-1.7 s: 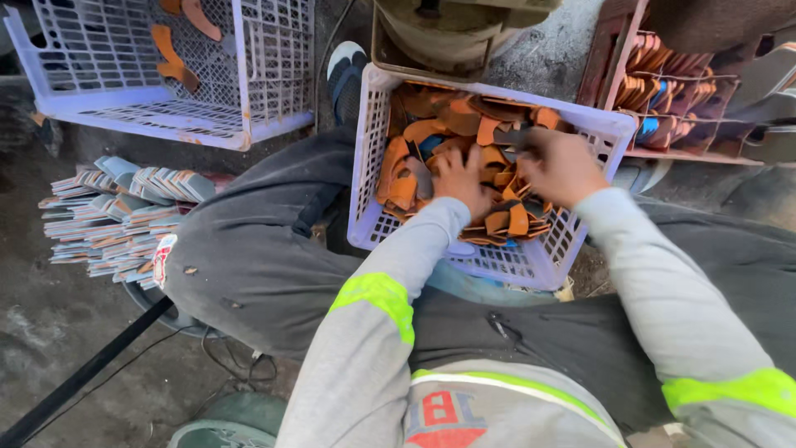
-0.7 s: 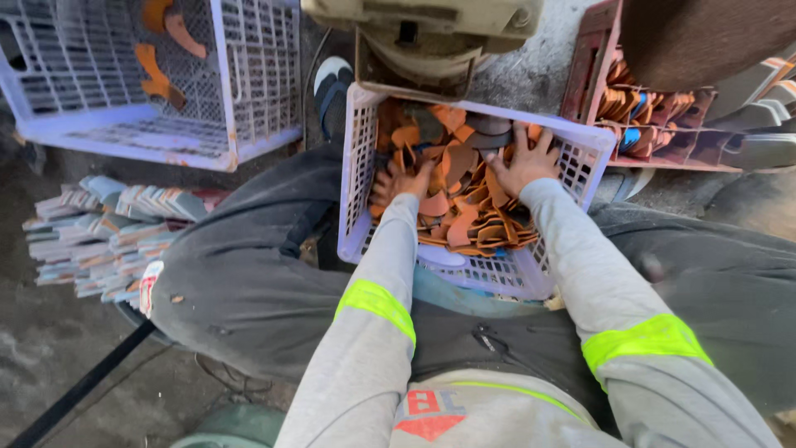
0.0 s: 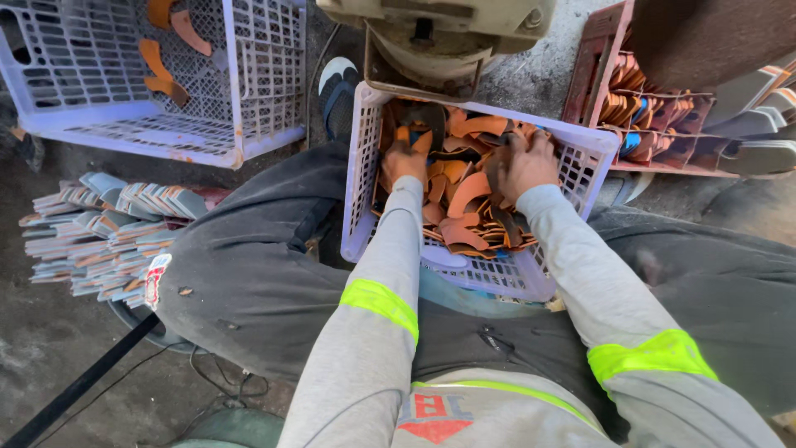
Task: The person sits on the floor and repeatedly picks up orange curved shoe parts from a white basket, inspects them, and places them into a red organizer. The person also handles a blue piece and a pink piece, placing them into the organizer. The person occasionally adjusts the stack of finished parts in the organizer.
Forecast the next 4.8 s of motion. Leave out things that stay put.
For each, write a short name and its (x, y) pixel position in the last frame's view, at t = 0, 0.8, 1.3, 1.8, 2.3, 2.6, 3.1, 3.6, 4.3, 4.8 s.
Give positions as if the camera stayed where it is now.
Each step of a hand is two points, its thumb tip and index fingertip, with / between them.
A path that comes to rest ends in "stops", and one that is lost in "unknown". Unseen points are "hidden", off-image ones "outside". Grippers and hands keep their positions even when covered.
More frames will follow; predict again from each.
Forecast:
blue curved piece: hidden hidden (445, 152) (491, 182) (504, 211) (490, 181) (487, 152) (495, 162) (510, 158) (487, 162)
left hand: (418, 136)/(401, 131) (437, 154)/(423, 161) (440, 164)/(432, 148) (472, 203)/(470, 184) (486, 215)/(470, 182) (479, 171)/(481, 159) (480, 159)/(482, 128) (484, 160)/(487, 123) (484, 150)/(493, 133) (476, 150)/(488, 117)
right hand: (504, 169)/(516, 134) (507, 159)/(520, 134) (509, 161)/(524, 131) (482, 220)/(517, 162) (512, 243)/(506, 219) (502, 215)/(496, 203) (505, 205)/(512, 158) (513, 217)/(518, 166) (522, 197)/(544, 159) (505, 224)/(507, 176)

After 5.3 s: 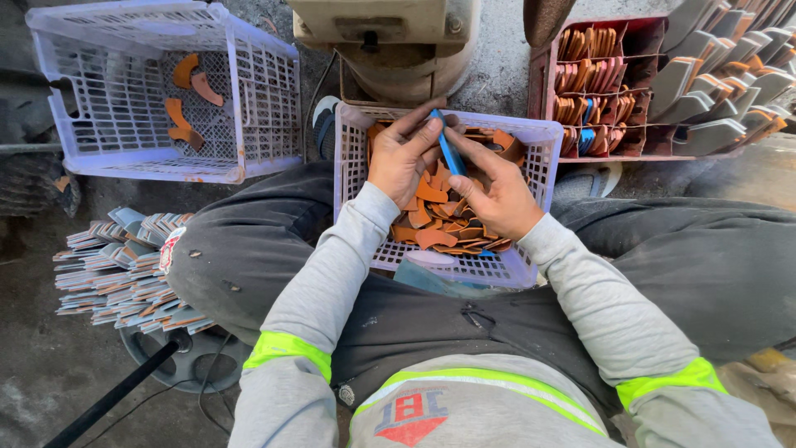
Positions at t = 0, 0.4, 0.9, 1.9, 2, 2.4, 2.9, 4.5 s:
blue curved piece: (448, 146) (441, 152) (467, 172) (643, 134) (639, 135) (630, 130) (624, 133) (625, 149)
left hand: (433, 122)/(441, 102) (428, 123)/(435, 107) (466, 166)/(466, 147) (469, 156)/(469, 147) (469, 155)/(469, 148) (469, 158)/(470, 148) (474, 172)/(473, 158) (387, 198)/(387, 192)
right hand: (450, 182)/(448, 132) (446, 185)/(443, 136) (465, 176)/(474, 157) (646, 130)/(662, 130) (642, 130)/(657, 129) (624, 134)/(638, 135) (617, 138)/(633, 139) outside

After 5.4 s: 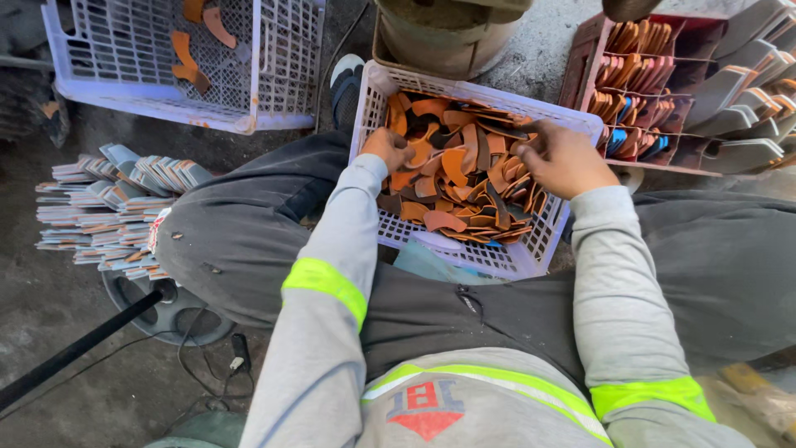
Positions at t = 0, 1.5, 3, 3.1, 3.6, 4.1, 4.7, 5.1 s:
pink-red curved piece: hidden outside (582, 169) (500, 168) (478, 159) (475, 158) (473, 158) (483, 161)
pale pink curved piece: hidden (453, 179) (492, 177) (481, 169) (474, 158) (470, 159) (469, 158) (479, 160)
left hand: (417, 147)/(408, 139) (449, 204)/(450, 182) (493, 177)/(490, 181) (471, 163)/(488, 170) (477, 148)/(473, 119) (461, 127)/(473, 110) (469, 136)/(473, 108) (493, 156)/(474, 125)
right hand: (520, 150)/(530, 134) outside (596, 187)/(606, 170) (512, 179)/(520, 162) (477, 183)/(485, 157) (482, 210)/(481, 158) (477, 204)/(480, 173) (525, 165)/(520, 148)

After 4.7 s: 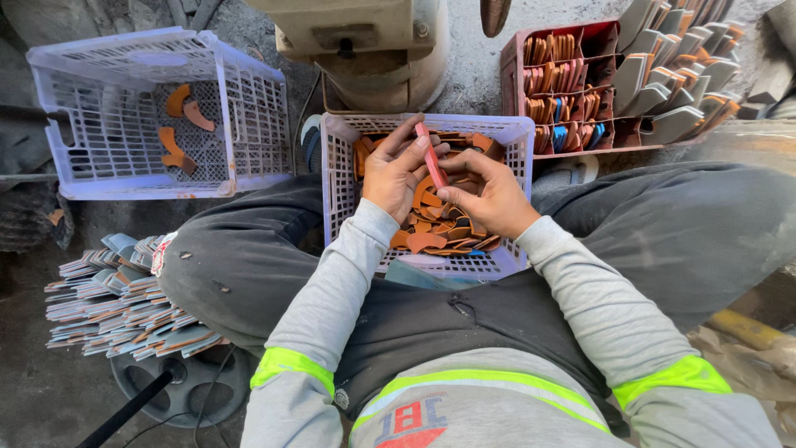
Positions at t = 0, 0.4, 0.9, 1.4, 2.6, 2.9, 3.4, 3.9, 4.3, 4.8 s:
pink-red curved piece: (430, 157) (439, 156) (470, 164) (591, 105) (614, 117) (612, 113) (608, 114) hidden hidden hidden
pale pink curved piece: (427, 157) (435, 156) (468, 165) hidden hidden hidden hidden hidden hidden hidden
left hand: (422, 138)/(422, 117) (445, 149)/(424, 128) (463, 184)/(468, 160) (476, 169)/(469, 125) (467, 169)/(465, 131) (469, 171)/(469, 134) (468, 182)/(469, 144) (397, 160)/(388, 121) (347, 184)/(333, 140) (399, 197)/(396, 163)
right hand: (442, 194)/(439, 168) (476, 150)/(468, 139) (466, 164)/(474, 160) (615, 88)/(625, 86) (611, 118)/(627, 108) (609, 115)/(623, 102) (600, 114)/(619, 100) (582, 91)/(582, 74) (453, 257)/(453, 232) (416, 220)/(413, 195)

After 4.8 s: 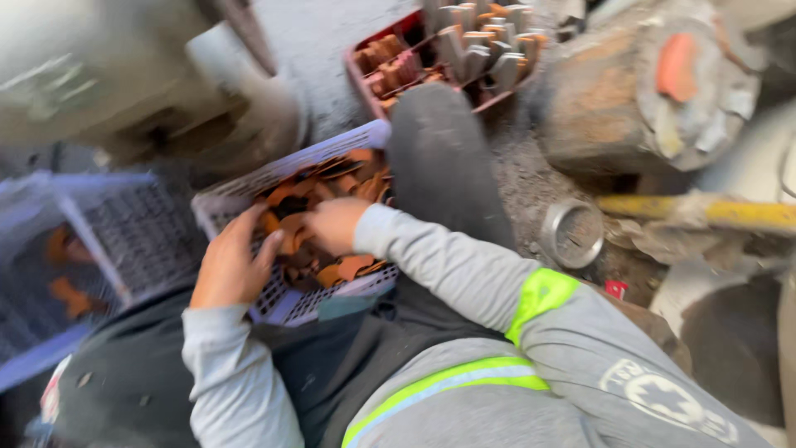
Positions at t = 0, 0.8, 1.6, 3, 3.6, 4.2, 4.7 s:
stack of grey and orange parts: (505, 72) (505, 72) (505, 72) (505, 72) (505, 72) (510, 52) (512, 49)
left hand: (280, 233)/(264, 204) (182, 230)/(177, 221) (319, 177)/(298, 161) (323, 160)/(313, 141) (411, 75)/(408, 65) (444, 33)/(442, 27) (475, 30)/(479, 15)
right hand: (323, 245)/(311, 224) (352, 142)/(354, 122) (347, 161)/(345, 146) (497, 42)/(541, 10) (507, 46)/(532, 22) (513, 39)/(536, 22) (511, 31)/(531, 15)

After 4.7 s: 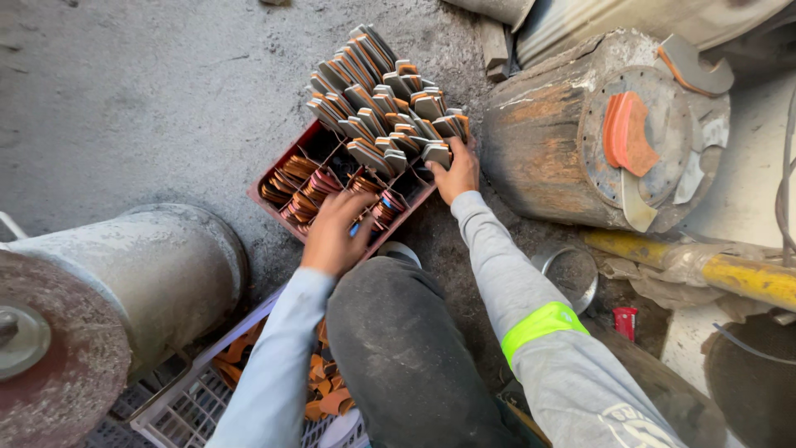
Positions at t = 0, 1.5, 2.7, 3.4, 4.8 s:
stack of grey and orange parts: (437, 154) (438, 138) (275, 418) outside outside
left hand: (373, 219)/(372, 199) (403, 153)/(409, 106) outside outside outside
right hand: (425, 161)/(442, 139) (425, 139)/(451, 120) outside outside outside

